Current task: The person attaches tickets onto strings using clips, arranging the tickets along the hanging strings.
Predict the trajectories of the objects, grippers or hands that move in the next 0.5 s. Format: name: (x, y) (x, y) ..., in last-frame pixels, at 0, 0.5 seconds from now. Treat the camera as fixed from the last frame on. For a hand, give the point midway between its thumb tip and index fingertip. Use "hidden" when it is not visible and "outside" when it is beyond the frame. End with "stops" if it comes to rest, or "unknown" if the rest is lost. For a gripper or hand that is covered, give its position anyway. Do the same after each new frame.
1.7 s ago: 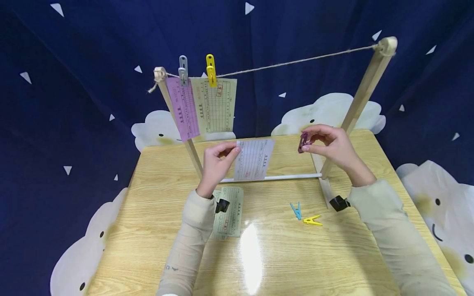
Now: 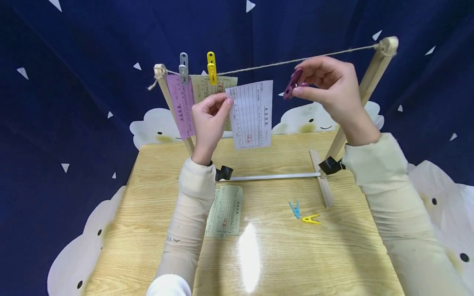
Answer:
purple clip: (293, 84) (275, 61)
right hand: (297, 80) (280, 58)

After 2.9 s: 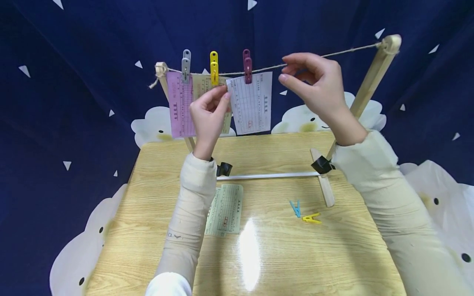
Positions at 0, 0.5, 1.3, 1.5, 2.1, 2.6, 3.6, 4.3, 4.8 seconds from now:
left hand: (230, 91) (227, 105) (229, 141) (229, 151) (227, 166) (227, 175) (225, 188) stops
right hand: (285, 69) (301, 98) (304, 134) (304, 144) (305, 163) (310, 181) (314, 214) stops

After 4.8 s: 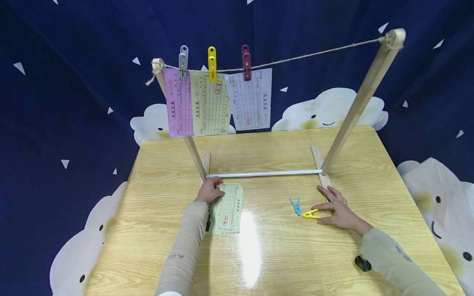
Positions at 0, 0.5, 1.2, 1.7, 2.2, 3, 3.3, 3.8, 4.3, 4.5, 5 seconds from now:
pale green ticket: (227, 208) (228, 208) (229, 205) (233, 203) (234, 197) (249, 182) (255, 174) (260, 155) (270, 138) (275, 131) (282, 116)
yellow clip: (310, 215) (310, 208) (311, 201) (314, 194) (317, 187) (319, 162) (319, 153) (324, 129) (328, 104) (329, 93) (332, 63)
left hand: (226, 188) (223, 189) (222, 187) (224, 188) (227, 183) (236, 166) (241, 160) (246, 139) (255, 121) (259, 114) (265, 98)
right hand: (316, 215) (317, 209) (316, 202) (321, 194) (325, 184) (328, 159) (329, 150) (334, 125) (340, 101) (341, 89) (344, 61)

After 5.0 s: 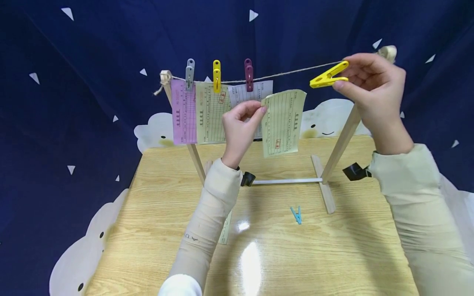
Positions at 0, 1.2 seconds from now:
pale green ticket: (283, 123) (283, 110)
yellow clip: (328, 76) (294, 63)
left hand: (266, 107) (266, 91)
right hand: (340, 74) (304, 54)

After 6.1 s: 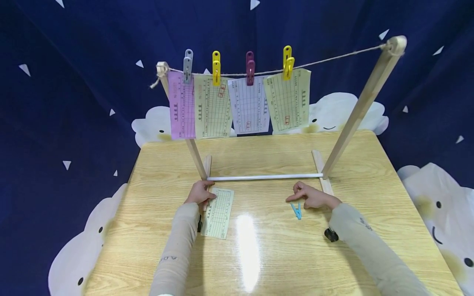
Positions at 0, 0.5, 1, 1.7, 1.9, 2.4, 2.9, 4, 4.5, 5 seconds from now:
pale green ticket: (218, 214) (219, 214) (221, 216) (223, 217) (229, 215) (236, 214) (243, 209) (267, 174) (285, 151) (306, 131)
blue clip: (297, 211) (297, 212) (296, 208) (298, 208) (299, 207) (305, 201) (310, 193) (331, 151) (344, 129) (363, 102)
left hand: (217, 190) (216, 194) (215, 196) (218, 194) (220, 193) (226, 189) (233, 183) (253, 153) (269, 131) (286, 114)
right hand: (299, 202) (297, 206) (298, 205) (303, 202) (305, 202) (311, 197) (316, 187) (341, 147) (356, 124) (376, 97)

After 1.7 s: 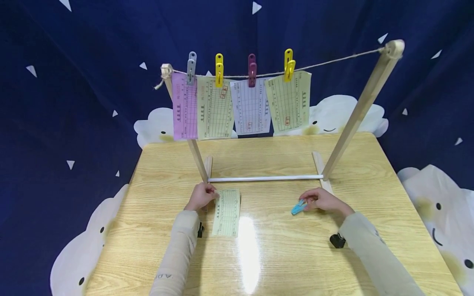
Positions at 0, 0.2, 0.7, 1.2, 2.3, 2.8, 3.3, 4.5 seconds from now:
pale green ticket: (227, 213) (232, 210) (239, 204) (244, 194) (268, 167) (285, 149) (306, 131) (331, 98)
blue clip: (298, 208) (300, 207) (305, 201) (310, 193) (330, 151) (343, 129) (360, 103) (367, 39)
left hand: (219, 195) (221, 194) (228, 190) (234, 183) (254, 153) (270, 132) (287, 115) (314, 78)
right hand: (303, 203) (306, 203) (312, 198) (317, 188) (341, 148) (356, 126) (375, 99) (385, 24)

